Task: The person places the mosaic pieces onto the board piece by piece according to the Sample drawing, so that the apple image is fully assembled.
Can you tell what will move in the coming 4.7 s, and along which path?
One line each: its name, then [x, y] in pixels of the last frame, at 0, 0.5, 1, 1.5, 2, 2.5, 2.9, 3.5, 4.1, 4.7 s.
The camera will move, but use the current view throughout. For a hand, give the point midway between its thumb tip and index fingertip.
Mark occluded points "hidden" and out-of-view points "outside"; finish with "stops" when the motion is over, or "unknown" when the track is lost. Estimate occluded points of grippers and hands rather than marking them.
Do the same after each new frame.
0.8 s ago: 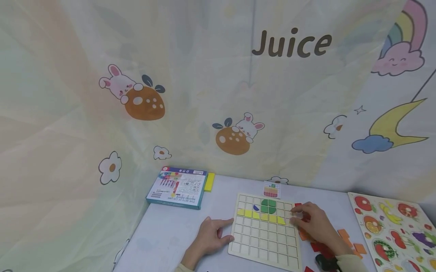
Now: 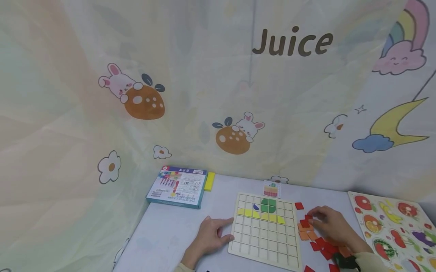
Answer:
orange square tile: hidden [317, 229] [317, 229] [317, 228] [320, 223] [305, 219] [292, 222] [283, 228] stops
right hand: [310, 220] [321, 223] [318, 232] [319, 233] [323, 228] [310, 221] [295, 224] [287, 232] stops

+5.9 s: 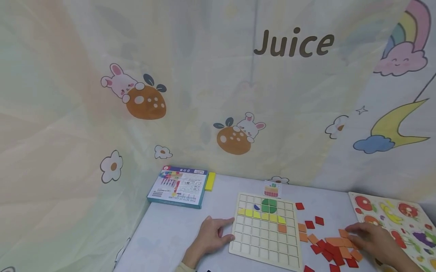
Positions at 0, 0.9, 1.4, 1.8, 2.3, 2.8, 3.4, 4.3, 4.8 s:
orange square tile: [344, 233] [341, 237] [338, 228] [337, 227] [334, 227] [309, 228] [287, 236] [282, 236] [282, 237]
right hand: [348, 237] [341, 239] [338, 227] [336, 229] [336, 229] [311, 230] [288, 238] stops

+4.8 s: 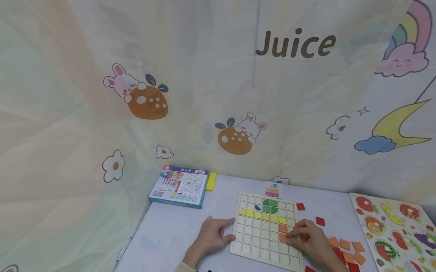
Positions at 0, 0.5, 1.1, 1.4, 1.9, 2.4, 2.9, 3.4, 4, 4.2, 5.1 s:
orange square tile: hidden hidden [327, 241] [326, 243] [326, 244] [326, 244] [320, 229] [313, 228] [311, 229] [310, 228] [281, 222]
right hand: [288, 239] [300, 235] [328, 242] [327, 244] [325, 242] [324, 244] [321, 228] [315, 223] [314, 227] [311, 225] [282, 225]

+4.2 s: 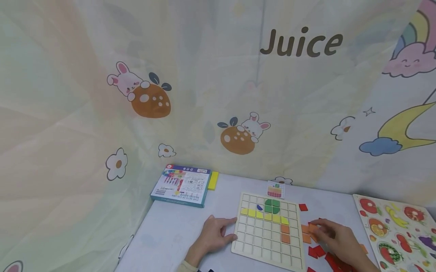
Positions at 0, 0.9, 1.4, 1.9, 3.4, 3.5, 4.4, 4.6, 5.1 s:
orange square tile: [312, 229] [283, 223] [277, 225] stops
orange square tile: [305, 229] hidden hidden hidden [307, 231] [307, 231] [301, 221] [296, 221] [283, 229]
right hand: [313, 226] [284, 225] [278, 229] [277, 229] [307, 233] [308, 231] [303, 221] [298, 222] [285, 231]

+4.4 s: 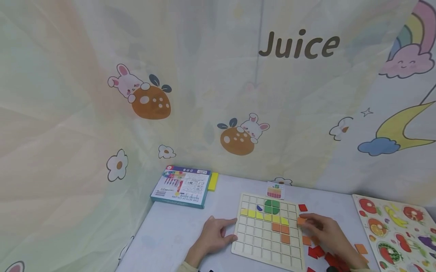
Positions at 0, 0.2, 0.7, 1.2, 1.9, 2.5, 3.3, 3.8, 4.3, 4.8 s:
orange square tile: [301, 221] [296, 221] [283, 229] [277, 236] stops
orange square tile: hidden hidden hidden [317, 239] [316, 239] [315, 239] [301, 228] [274, 225] [268, 225] [267, 225]
right hand: [303, 221] [298, 222] [285, 231] [277, 238] [305, 233] [318, 240] [304, 230] [276, 228] [270, 228] [268, 228]

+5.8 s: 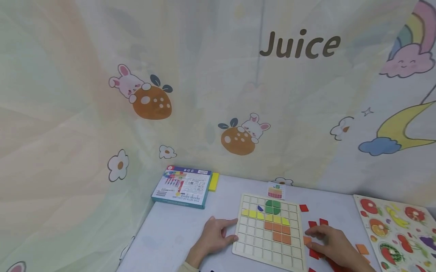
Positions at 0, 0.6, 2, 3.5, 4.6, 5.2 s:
orange square tile: [307, 240] [308, 241] [275, 228] [268, 234] stops
right hand: [308, 240] [308, 243] [276, 229] [269, 237] [336, 248] [334, 248]

